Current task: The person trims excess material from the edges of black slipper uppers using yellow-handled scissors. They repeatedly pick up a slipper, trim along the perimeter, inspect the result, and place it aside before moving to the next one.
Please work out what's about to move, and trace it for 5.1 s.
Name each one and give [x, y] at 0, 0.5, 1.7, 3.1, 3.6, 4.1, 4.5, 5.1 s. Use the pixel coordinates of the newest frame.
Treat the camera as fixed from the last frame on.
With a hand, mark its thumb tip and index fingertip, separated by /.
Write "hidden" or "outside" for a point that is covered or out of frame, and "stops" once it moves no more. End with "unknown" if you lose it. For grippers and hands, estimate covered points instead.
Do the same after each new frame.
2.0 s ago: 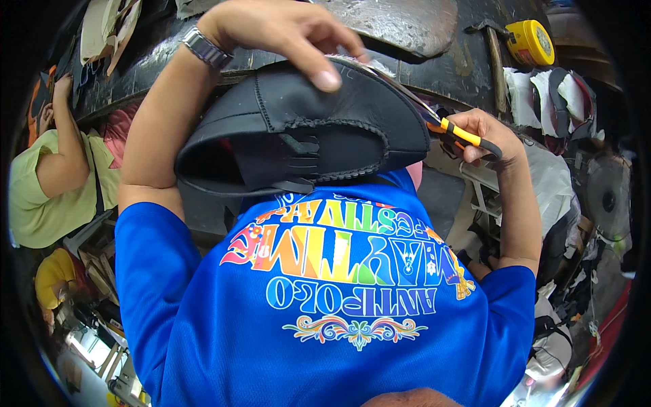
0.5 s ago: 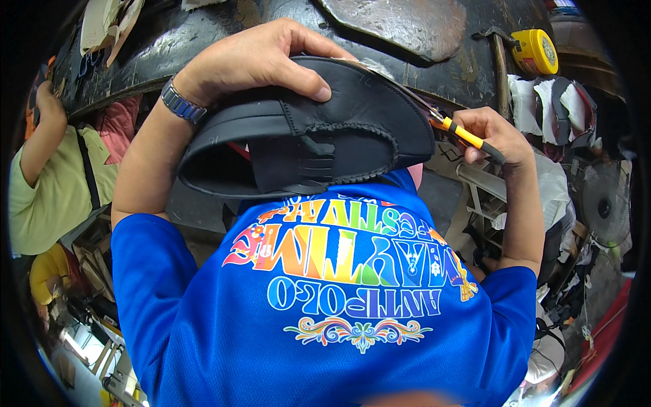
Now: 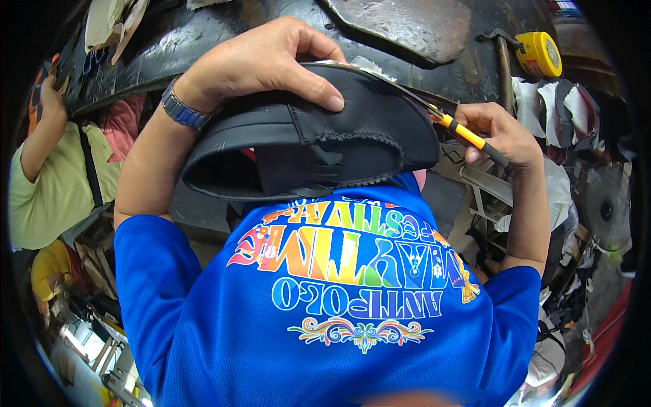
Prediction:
black slipper upper: [313, 130] [314, 133] [310, 145] [309, 145] [312, 144] [364, 21] [392, 18] outside
yellow-handled scissors: [445, 120] [442, 121] [440, 114] [434, 110] [426, 112] [476, 56] [470, 45] [480, 44]
left hand: [334, 110]/[341, 89] [307, 114]/[309, 102] [320, 131]/[304, 116] [325, 138]/[305, 111] [328, 137]/[304, 117] outside outside/[360, 2] outside
right hand: [462, 162]/[468, 141] [460, 164]/[460, 141] [458, 156]/[466, 126] [455, 159]/[461, 120] [440, 149]/[453, 127] [482, 79]/[488, 78] [478, 74]/[489, 74] [448, 71]/[458, 43]

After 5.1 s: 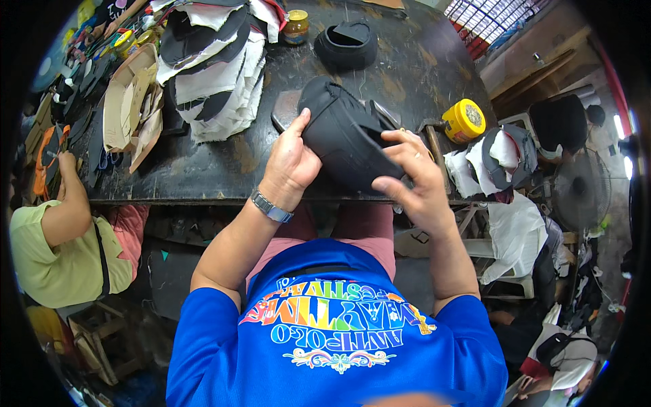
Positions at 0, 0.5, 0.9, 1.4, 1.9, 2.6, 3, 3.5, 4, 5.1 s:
black slipper upper: [348, 132] [346, 18] [344, 30] [355, 31] [363, 40] [372, 59] stops
black slipper upper with white lining: [511, 157] [511, 157] [511, 157] [511, 157] [511, 157] [502, 153] [506, 150] [509, 127] [310, 184] [333, 184]
left hand: [306, 107]/[330, 104] [336, 166]/[331, 137] [335, 166]/[331, 136] [336, 166]/[332, 137] [329, 164]/[328, 135] [326, 162]/[326, 137] [326, 160]/[325, 139] [291, 127]/[326, 133] [268, 164]/[285, 167] [277, 141]/[311, 155]
right hand: [376, 185]/[381, 161] [322, 31]/[337, 33] [318, 49]/[328, 39] [356, 46]/[364, 45] [354, 49]/[366, 30] [523, 123]/[531, 131] [531, 121]/[533, 125] [538, 119]/[542, 119] [360, 197]/[368, 168] [369, 186]/[365, 162]

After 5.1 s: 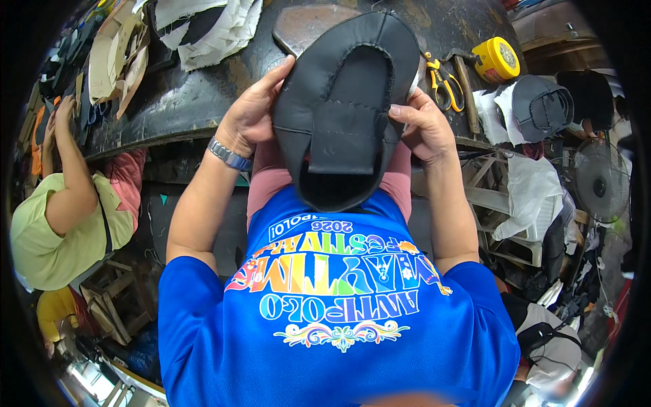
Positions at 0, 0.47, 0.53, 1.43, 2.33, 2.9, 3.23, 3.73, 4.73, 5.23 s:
yellow-handled scissors: [436, 71] [436, 71] [436, 71] [436, 71] [436, 71] [436, 71] [436, 71] [436, 71] [368, 134] [374, 129]
black slipper upper with white lining: [346, 107] [339, 109] [337, 109] [343, 103] [346, 96] [344, 92] [329, 98] [319, 102] [289, 112] [294, 109]
left hand: [278, 57]/[319, 72] [277, 57]/[311, 64] [277, 58]/[308, 66] [300, 45]/[319, 50] [337, 74]/[343, 46] [346, 58]/[349, 48] [323, 51]/[325, 32] [308, 50]/[312, 27] [240, 64]/[251, 56] [234, 56]/[249, 47]
right hand: [390, 110]/[385, 83] [379, 111]/[373, 85] [377, 112]/[370, 85] [429, 74]/[409, 74] [421, 40]/[404, 28] [378, 37]/[383, 24] [348, 32]/[350, 18] [374, 72]/[375, 41] [379, 175]/[351, 150] [379, 169]/[360, 147]

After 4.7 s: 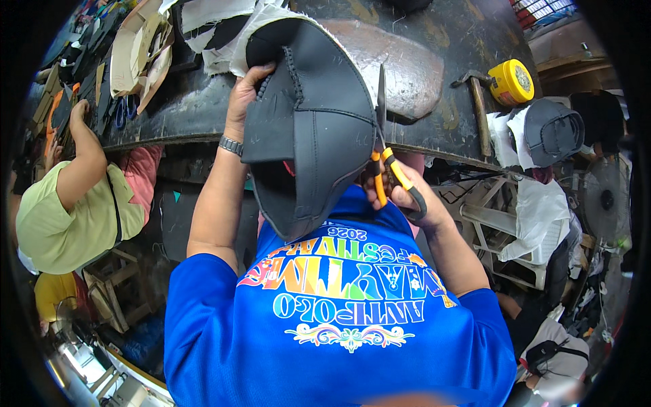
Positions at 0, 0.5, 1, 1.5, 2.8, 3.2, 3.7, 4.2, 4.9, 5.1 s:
yellow-handled scissors: [384, 153] [389, 148] [391, 150] [388, 153] [373, 148] [373, 151] [374, 141] [375, 146] stops
black slipper upper with white lining: [308, 124] [312, 121] hidden hidden [300, 133] [300, 137] [300, 139] [301, 142] [297, 152] [296, 153]
right hand: [391, 193]/[365, 166] [391, 188]/[375, 164] [397, 185]/[379, 166] [394, 189]/[383, 184] [379, 182]/[369, 174] [376, 186]/[373, 181] [382, 170]/[372, 168] [388, 173]/[377, 174] [397, 172]/[377, 179] [397, 170]/[373, 179]

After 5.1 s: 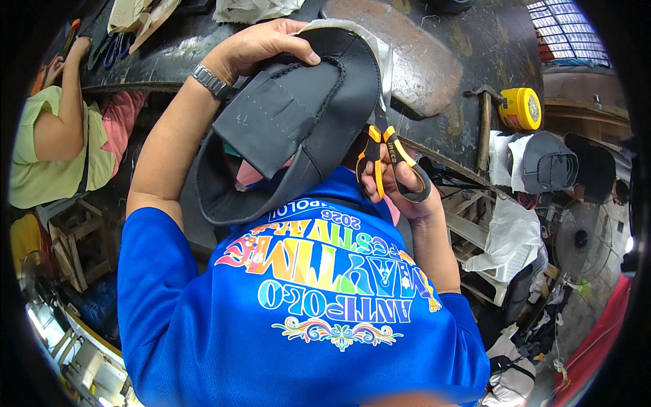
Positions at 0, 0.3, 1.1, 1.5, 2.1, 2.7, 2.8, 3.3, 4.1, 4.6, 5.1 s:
yellow-handled scissors: [384, 134] [385, 137] [392, 159] [400, 162] [407, 171] [412, 145] [410, 144] [413, 140] [410, 134] [409, 123] [412, 122]
black slipper upper with white lining: [294, 122] [292, 121] [277, 129] [279, 137] [286, 136] [344, 72] [352, 76] [349, 40] [342, 34] [337, 36] [338, 39]
left hand: [313, 62]/[329, 49] [313, 62]/[330, 51] [317, 88]/[338, 79] [326, 107]/[341, 100] [339, 123]/[351, 116] [399, 71]/[427, 67] [412, 64]/[438, 60] [360, 104]/[401, 81] [360, 93]/[390, 80] [348, 101]/[388, 84] [347, 103]/[384, 86]
right hand: [401, 163]/[370, 166] [401, 167]/[377, 169] [407, 189]/[394, 191] [421, 195]/[398, 188] [421, 206]/[404, 192] [414, 160]/[390, 172] [413, 157]/[390, 171] [419, 155]/[394, 168] [418, 150]/[388, 168] [408, 135]/[382, 148] [413, 131]/[391, 148]

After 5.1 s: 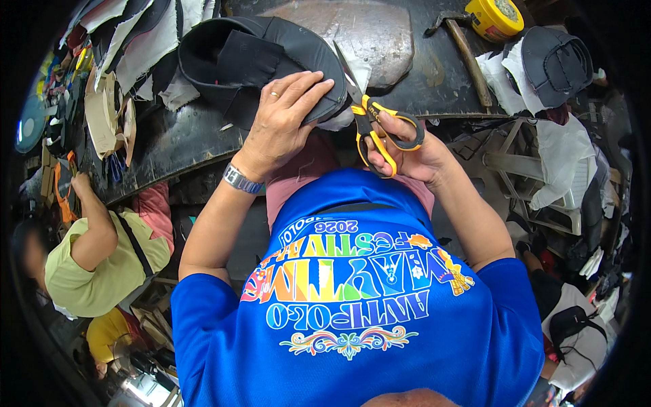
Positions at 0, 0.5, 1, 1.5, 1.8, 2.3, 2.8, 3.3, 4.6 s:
yellow-handled scissors: [364, 108] [359, 117] [350, 119] [422, 70] [438, 55] [437, 50] [427, 56] stops
black slipper upper with white lining: [264, 69] [262, 79] [259, 93] [267, 102] [270, 100] [254, 128] [305, 83] [310, 71] outside
left hand: [312, 115]/[331, 82] [306, 133]/[325, 103] [299, 150]/[321, 122] [269, 91]/[254, 75] [270, 62]/[247, 48] [205, 104]/[196, 73] [321, 42]/[321, 11] [247, 101]/[246, 92] [247, 101]/[247, 95]
right hand: [382, 110]/[372, 137] [375, 128]/[370, 152] [364, 129]/[359, 152] [413, 98]/[427, 101] [446, 85]/[462, 77] [451, 78]/[463, 71] [338, 90]/[334, 35] [366, 11]/[334, 7] outside

